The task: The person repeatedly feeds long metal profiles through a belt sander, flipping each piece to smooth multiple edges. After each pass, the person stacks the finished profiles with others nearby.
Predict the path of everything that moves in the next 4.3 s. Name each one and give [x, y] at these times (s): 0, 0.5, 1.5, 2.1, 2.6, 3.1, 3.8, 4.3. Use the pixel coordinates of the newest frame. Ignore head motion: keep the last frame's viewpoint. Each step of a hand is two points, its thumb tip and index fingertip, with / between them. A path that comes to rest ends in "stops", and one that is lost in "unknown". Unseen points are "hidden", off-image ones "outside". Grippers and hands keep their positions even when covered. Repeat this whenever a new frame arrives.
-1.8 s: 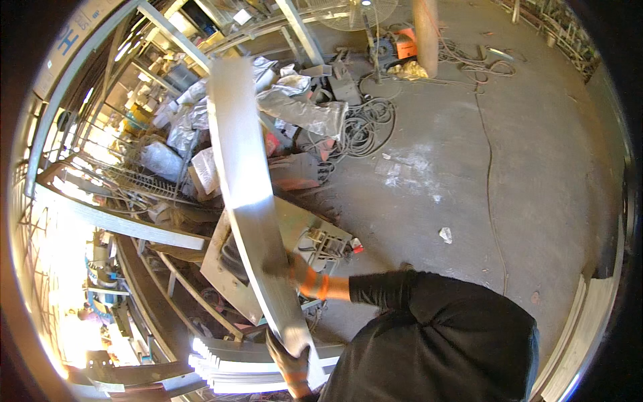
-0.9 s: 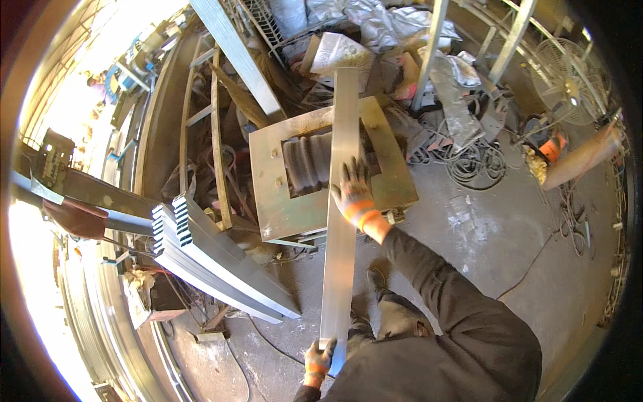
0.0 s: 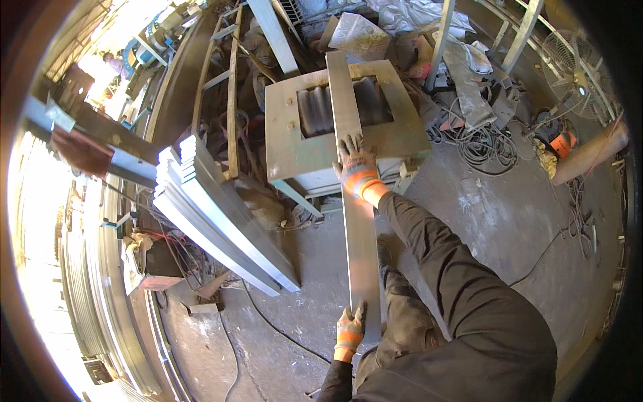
pair of long rectangular metal profiles: [359, 206] [350, 272] [356, 135] [367, 268] [356, 153] [361, 152] [377, 260] [351, 128]
left hand: [362, 307]/[360, 307] [360, 379]/[344, 385] [383, 243]/[367, 227] [372, 383]/[361, 364] [377, 249]/[378, 241] [382, 239]/[375, 236] [391, 371]/[370, 364] [375, 208]/[352, 187]
right hand: [336, 163]/[343, 141] [331, 257]/[347, 220] [341, 108]/[342, 87] [359, 260]/[365, 229] [334, 117]/[340, 102] [337, 119]/[341, 102] [362, 257]/[369, 226] [336, 90]/[340, 74]

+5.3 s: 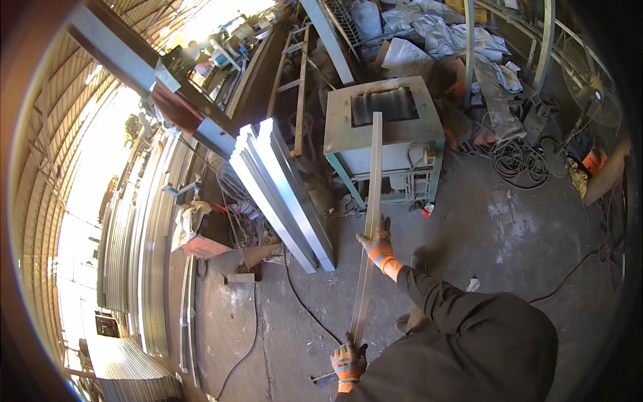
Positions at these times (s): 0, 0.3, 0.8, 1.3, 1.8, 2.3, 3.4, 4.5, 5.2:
pair of long rectangular metal profiles: [371, 241] [369, 263] [365, 275] [370, 267] [377, 206] [392, 113] [394, 209] [389, 127] [379, 222]
left hand: [366, 346]/[348, 332] [360, 365]/[345, 357] [333, 363]/[341, 360] [348, 373]/[360, 371] [372, 318]/[364, 319] [396, 151]/[399, 159] [396, 315]/[378, 319] [399, 179]/[389, 188] [372, 320]/[360, 322]
right hand: [359, 235]/[379, 213] [361, 256]/[367, 252] [379, 257]/[366, 259] [377, 254]/[375, 245] [376, 197]/[385, 180] [375, 93]/[381, 85] [381, 217]/[398, 196] [376, 115]/[378, 103] [376, 215]/[401, 202]

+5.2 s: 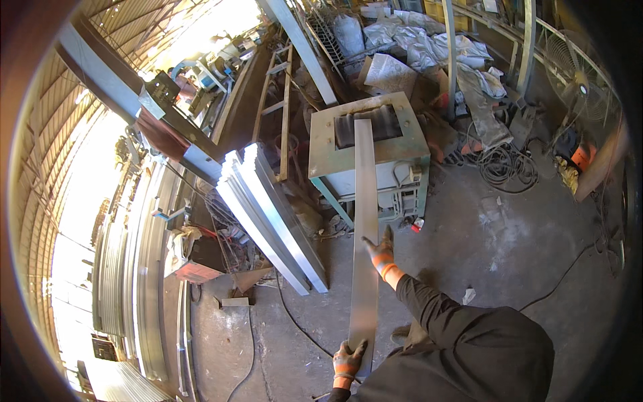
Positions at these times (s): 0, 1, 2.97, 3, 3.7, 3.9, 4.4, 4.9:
pair of long rectangular metal profiles: [366, 246] [355, 270] [373, 231] [372, 228] [367, 125] [366, 138] [360, 220] [372, 184]
left hand: [365, 342]/[354, 344] [309, 372]/[275, 366] [384, 312]/[366, 316] [384, 310]/[365, 314] [374, 174]/[366, 155] [379, 196]/[368, 179] [375, 313]/[358, 293] [381, 276]/[371, 270]
right hand: [362, 239]/[388, 224] [368, 281]/[347, 269] [356, 219]/[369, 192] [355, 219]/[369, 189] [359, 107]/[362, 93] [358, 125]/[362, 109] [353, 216]/[358, 190] [366, 167]/[366, 153]

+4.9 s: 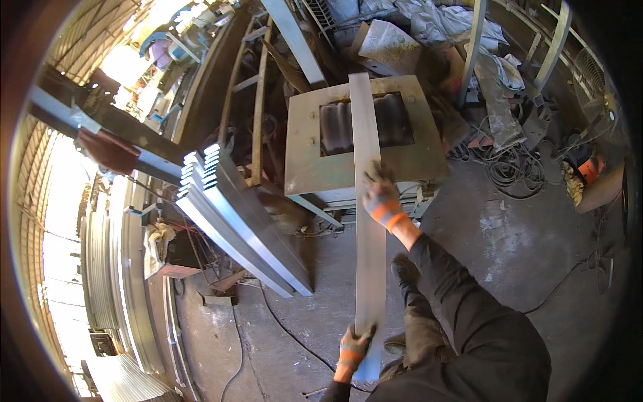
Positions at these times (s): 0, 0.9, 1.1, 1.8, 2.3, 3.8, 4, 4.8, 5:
pair of long rectangular metal profiles: [371, 221] [373, 240] [370, 274] [359, 158] [363, 187] [354, 348] [344, 352] [366, 294] [370, 221]
left hand: [375, 335]/[364, 326] [371, 336]/[364, 333] [366, 366]/[357, 363] [375, 253]/[356, 254] [379, 293]/[359, 294] outside outside [356, 393]/[348, 389] [364, 322]/[360, 324]
right hand: [364, 193]/[365, 172] [356, 218]/[362, 191] [353, 262]/[360, 234] [351, 128]/[354, 107] [350, 168]/[356, 140] [367, 334]/[350, 332] [357, 334]/[343, 332] [362, 270]/[379, 246] [352, 200]/[364, 179]

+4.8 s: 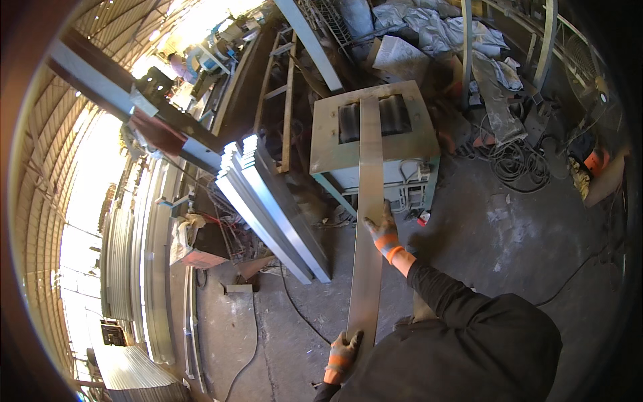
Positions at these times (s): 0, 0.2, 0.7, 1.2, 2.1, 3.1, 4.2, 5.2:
pair of long rectangular metal profiles: [370, 236] [374, 190] [383, 131] [387, 198] [378, 188] [382, 223] [203, 229] [258, 214]
left hand: [360, 335]/[354, 337] [369, 265]/[367, 272] [381, 160]/[384, 171] [381, 276]/[381, 279] [381, 265]/[379, 270] [379, 302]/[374, 304] [217, 203]/[173, 205] [257, 216]/[241, 216]
right hand: [367, 218]/[380, 199] [360, 168]/[370, 153] [362, 95]/[366, 84] [370, 184]/[375, 165] [379, 170]/[386, 149] [364, 214]/[371, 195] [259, 263]/[257, 248] [263, 175]/[257, 162]

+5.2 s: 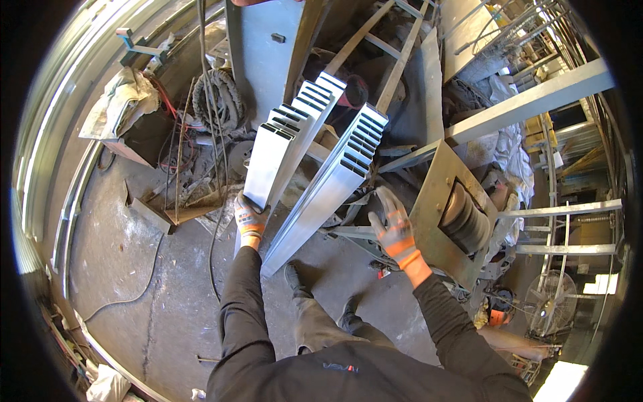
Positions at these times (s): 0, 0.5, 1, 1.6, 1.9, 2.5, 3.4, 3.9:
pair of long rectangular metal profiles: [258, 186] [258, 190] [239, 222] stops
pair of long rectangular metal profiles: [306, 213] [313, 213] [327, 253] [411, 258] [413, 265] [436, 230] [387, 301] [395, 276]
left hand: [268, 206]/[243, 189] [271, 212]/[235, 195] [333, 276]/[316, 247] [473, 321]/[469, 291] [376, 384]/[360, 380] [442, 284]/[442, 292] [356, 385]/[360, 394] [376, 379]/[366, 374]
right hand: [370, 216]/[379, 191] [356, 194]/[362, 174] [379, 276]/[387, 261] [441, 319]/[444, 306] [474, 286]/[475, 276] [478, 203]/[476, 198] [424, 327]/[442, 315] [438, 296]/[450, 285]

